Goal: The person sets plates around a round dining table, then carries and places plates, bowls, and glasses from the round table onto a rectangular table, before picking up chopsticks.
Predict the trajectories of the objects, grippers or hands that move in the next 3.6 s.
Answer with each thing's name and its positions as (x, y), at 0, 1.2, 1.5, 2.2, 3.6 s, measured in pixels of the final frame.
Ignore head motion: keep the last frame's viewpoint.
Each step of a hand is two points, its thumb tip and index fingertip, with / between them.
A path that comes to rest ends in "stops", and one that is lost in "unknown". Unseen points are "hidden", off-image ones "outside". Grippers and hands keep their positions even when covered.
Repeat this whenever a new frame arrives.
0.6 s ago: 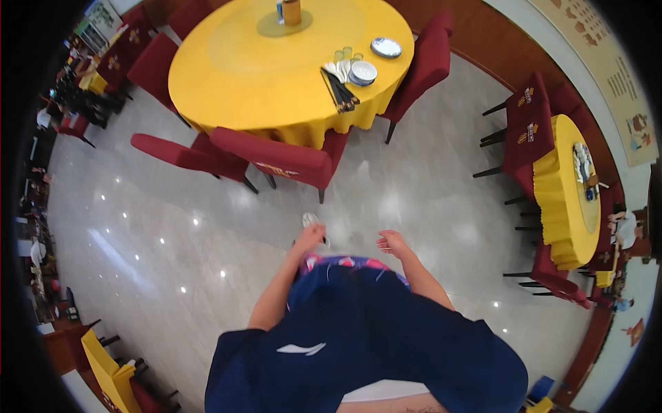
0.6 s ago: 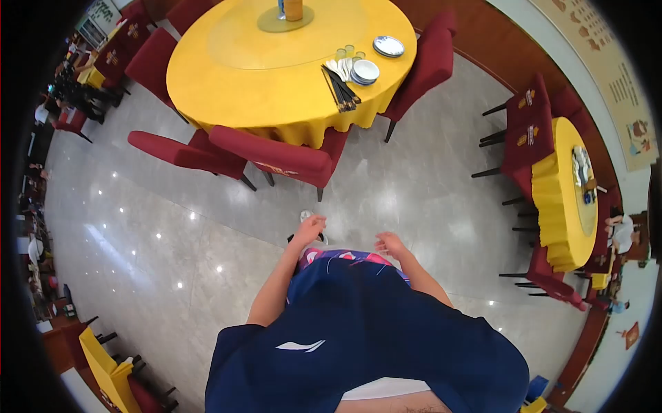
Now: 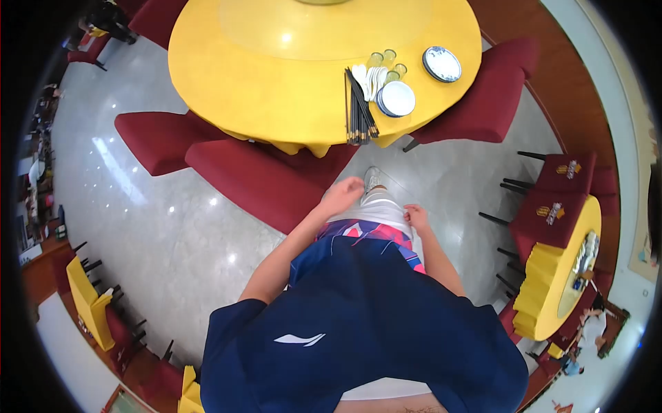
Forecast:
small bunch of black chopsticks: hidden (352, 100) (349, 99) (314, 108) (300, 117)
left hand: (362, 189)/(360, 181) (362, 108)/(349, 107) (356, 103)/(344, 106) (319, 109)/(324, 104) (313, 121)/(317, 117)
right hand: (407, 206)/(403, 206) (442, 200)/(438, 200) (435, 204)/(430, 205) (368, 120)/(372, 123) (341, 118)/(346, 123)

